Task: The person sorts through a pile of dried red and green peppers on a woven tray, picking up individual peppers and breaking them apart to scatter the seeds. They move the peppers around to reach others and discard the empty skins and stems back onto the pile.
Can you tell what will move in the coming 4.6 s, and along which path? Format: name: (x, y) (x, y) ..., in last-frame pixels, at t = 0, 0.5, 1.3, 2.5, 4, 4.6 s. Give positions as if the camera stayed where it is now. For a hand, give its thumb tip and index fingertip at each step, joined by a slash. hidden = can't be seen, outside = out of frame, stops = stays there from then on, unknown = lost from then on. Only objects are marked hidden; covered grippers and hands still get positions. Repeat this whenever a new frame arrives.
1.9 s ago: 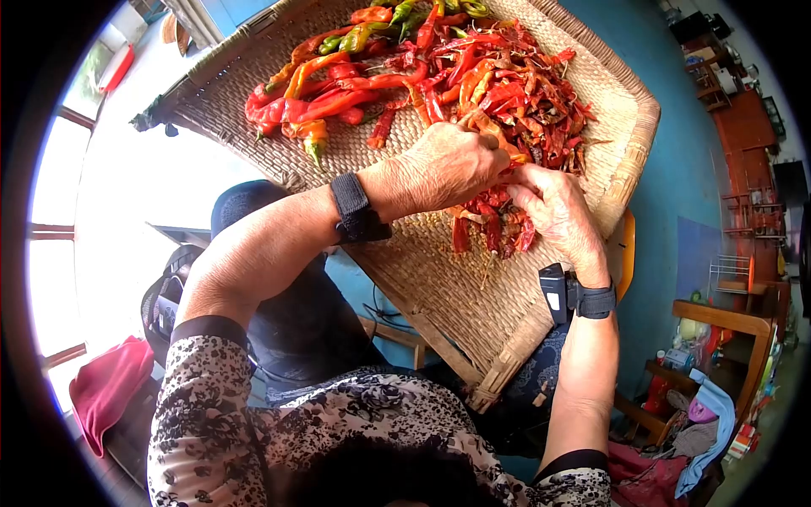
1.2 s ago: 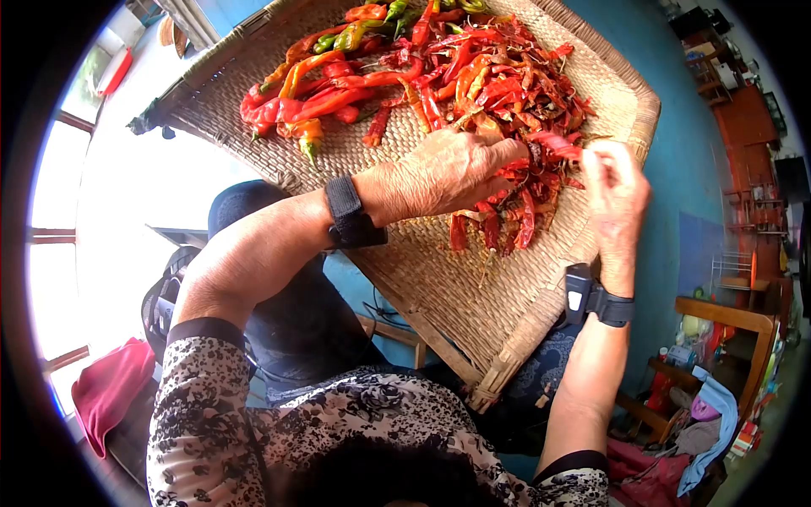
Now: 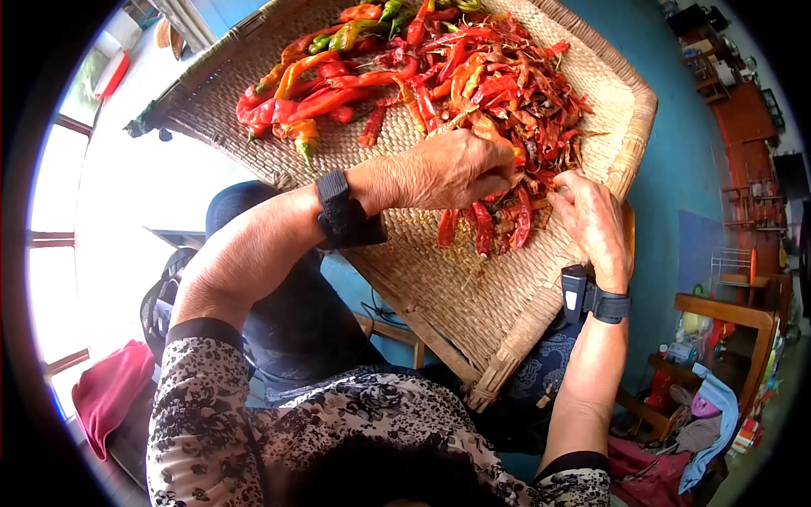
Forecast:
pile of dried red peppers: (507, 120) (507, 120) (516, 120) (477, 133) (499, 146) (494, 146)
left hand: (506, 185)/(504, 173) (516, 138)/(510, 150) (461, 100)/(461, 79) (424, 141)/(418, 142) (497, 124)/(515, 100) (506, 148)/(505, 137)
right hand: (556, 190)/(563, 181) (520, 171)/(520, 156) (640, 195)/(651, 183) (529, 140)/(517, 125) (597, 157)/(597, 151) (528, 164)/(539, 145)

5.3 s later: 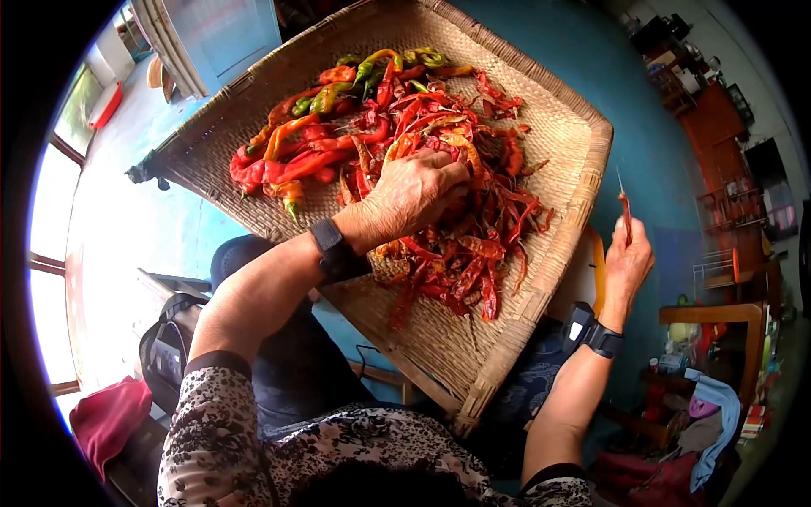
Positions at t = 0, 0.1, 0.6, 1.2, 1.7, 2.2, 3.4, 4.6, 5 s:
thin dried pepper with stem: (625, 213) (611, 222) hidden hidden hidden hidden hidden hidden hidden
left hand: (458, 188)/(457, 176) (462, 194)/(459, 181) (476, 214)/(483, 192) (462, 243)/(466, 232) (442, 213)/(454, 199) (465, 198)/(462, 193) (465, 212)/(463, 202) (451, 186)/(461, 163) (449, 178)/(450, 168)
right hand: (620, 218)/(625, 215) (617, 229)/(626, 223) (513, 206)/(515, 201) (558, 210)/(567, 195) (535, 198)/(531, 194) (578, 214)/(600, 189) (479, 227)/(494, 227) (499, 219)/(506, 225) (608, 218)/(622, 206)

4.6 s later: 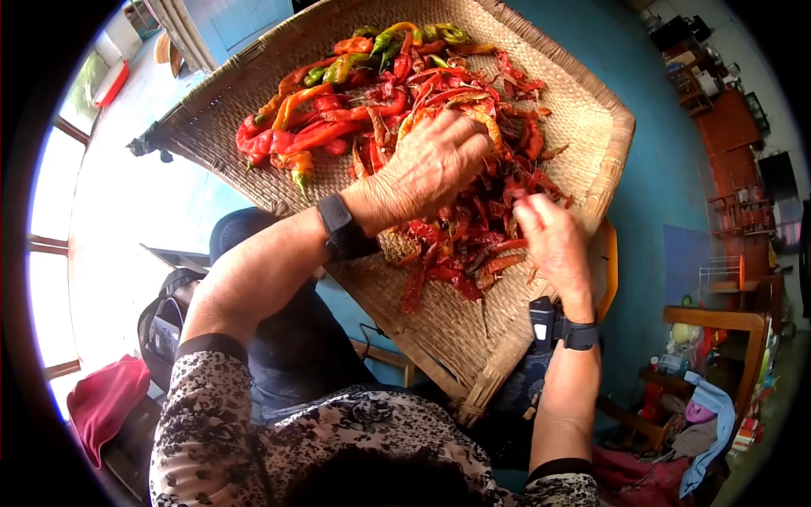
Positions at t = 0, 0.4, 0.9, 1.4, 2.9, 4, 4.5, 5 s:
broad red pepper: hidden hidden (495, 185) (547, 192) hidden hidden hidden hidden
slender orange pepper: hidden hidden hidden hidden hidden (512, 188) (530, 196) hidden
left hand: (472, 164)/(484, 141) (469, 156)/(471, 146) (483, 188)/(487, 172) (478, 166)/(474, 158) (468, 211)/(471, 195) (485, 191)/(477, 180) (490, 209)/(485, 194) (471, 285)/(496, 272)
right hand: (520, 202)/(526, 209) (629, 211)/(643, 200) (500, 192)/(505, 175) (564, 206)/(566, 196) (643, 234)/(652, 231) (644, 229)/(649, 229) (507, 190)/(504, 185) (644, 241)/(657, 234)

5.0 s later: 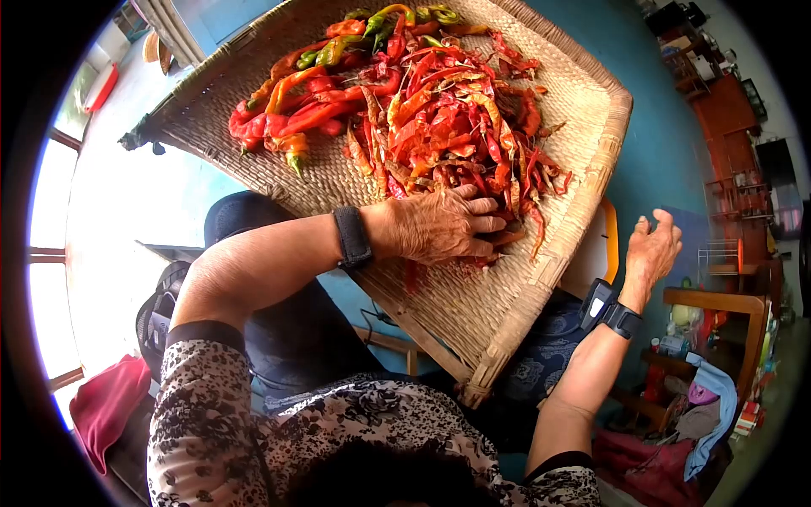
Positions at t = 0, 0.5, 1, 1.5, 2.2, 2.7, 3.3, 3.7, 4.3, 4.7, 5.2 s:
long dried red pepper: hidden hidden (519, 160) (651, 199) hidden hidden hidden hidden hidden hidden hidden
dark red dried pepper: hidden hidden hidden hidden (494, 156) (648, 173) hidden hidden hidden hidden hidden
pointed dried red pepper: hidden hidden hidden hidden hidden hidden hidden (498, 170) (675, 231) (674, 221) hidden
left hand: (472, 262)/(497, 248) (469, 164)/(471, 147) (478, 169)/(477, 157) (463, 167)/(475, 151) (493, 157)/(508, 132) (456, 187)/(451, 163) (480, 167)/(471, 159) (489, 179)/(484, 169) (410, 195)/(409, 191) (411, 197)/(414, 193) (474, 160)/(476, 154)
right hand: (645, 218)/(657, 211) (506, 169)/(512, 138) (554, 145)/(547, 138) (664, 197)/(669, 195) (478, 176)/(483, 172) (636, 179)/(637, 177) (521, 178)/(529, 148) (508, 175)/(509, 166) (680, 226)/(676, 218) (668, 215)/(668, 210) (527, 180)/(527, 162)

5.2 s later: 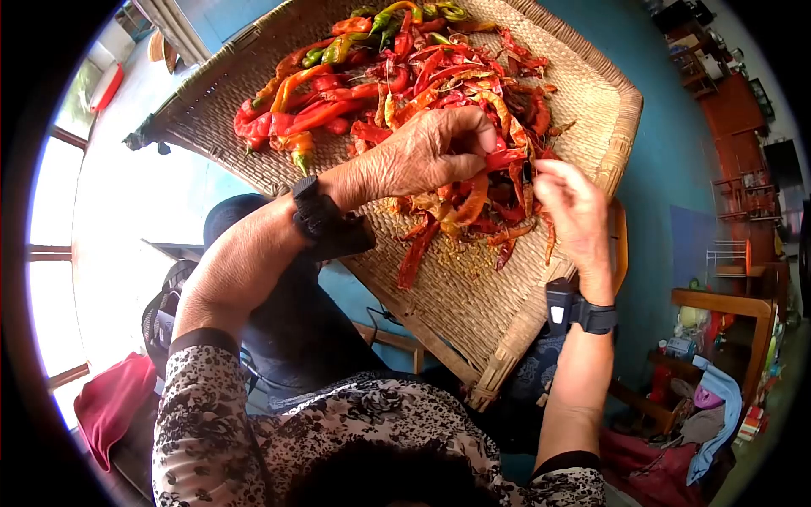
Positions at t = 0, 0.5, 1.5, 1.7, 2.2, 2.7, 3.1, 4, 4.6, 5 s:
short bright red pepper: (504, 158) (523, 158) hidden hidden hidden hidden hidden hidden hidden hidden
shriveled red-orange pepper: hidden hidden hidden hidden hidden hidden hidden hidden (494, 189) (526, 162)
left hand: (483, 160)/(485, 154) (474, 183)/(477, 174) (413, 244)/(408, 248) (412, 240)/(409, 239) (433, 238)/(433, 235) (499, 186)/(493, 179) (504, 173)/(504, 174) (467, 190)/(470, 181) (447, 229)/(455, 214) (473, 200)/(476, 174)
right hand: (537, 181)/(537, 162) (501, 185)/(510, 149) (529, 192)/(540, 187) (517, 190)/(531, 186) (522, 190)/(523, 176) (618, 196)/(626, 183) (471, 185)/(481, 167) (506, 205)/(513, 180) (495, 201)/(498, 179) (515, 173)/(522, 164)

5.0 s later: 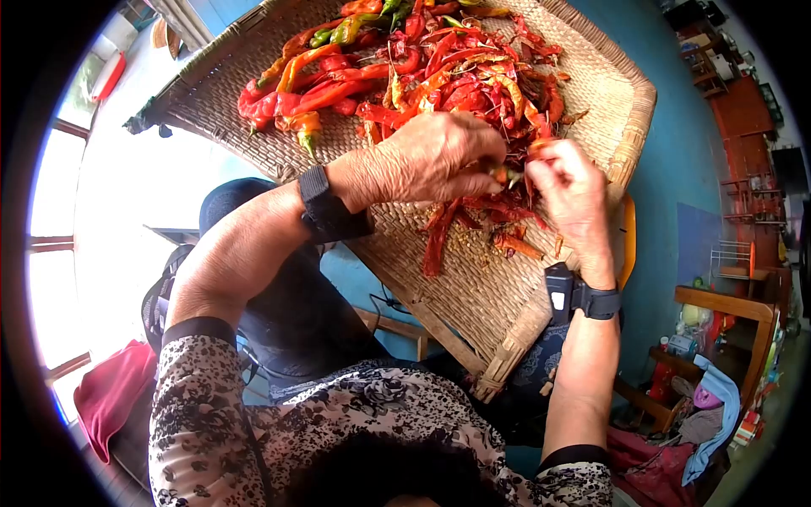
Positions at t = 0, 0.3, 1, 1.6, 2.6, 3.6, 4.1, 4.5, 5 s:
shriveled red-orange pepper: (542, 148) (611, 151) hidden hidden hidden hidden hidden hidden hidden
orange pepper with green stem: (497, 175) (474, 181) hidden hidden (542, 201) hidden hidden hidden hidden
small red pepper piece: hidden hidden hidden hidden hidden hidden (493, 93) (523, 119) hidden
left hand: (487, 186)/(491, 158) (514, 147)/(508, 144) (479, 266)/(480, 263) (500, 258)/(502, 250) (494, 148)/(519, 122) (492, 127)/(495, 117) (497, 100)/(507, 98) (513, 113)/(526, 112) (487, 81)/(491, 81)
right hand: (530, 160)/(538, 151) (624, 151)/(612, 148) (450, 203)/(448, 202) (483, 211)/(485, 217) (544, 156)/(548, 126) (534, 151)/(530, 131) (656, 187)/(668, 177) (484, 147)/(509, 99) (657, 212)/(670, 198)

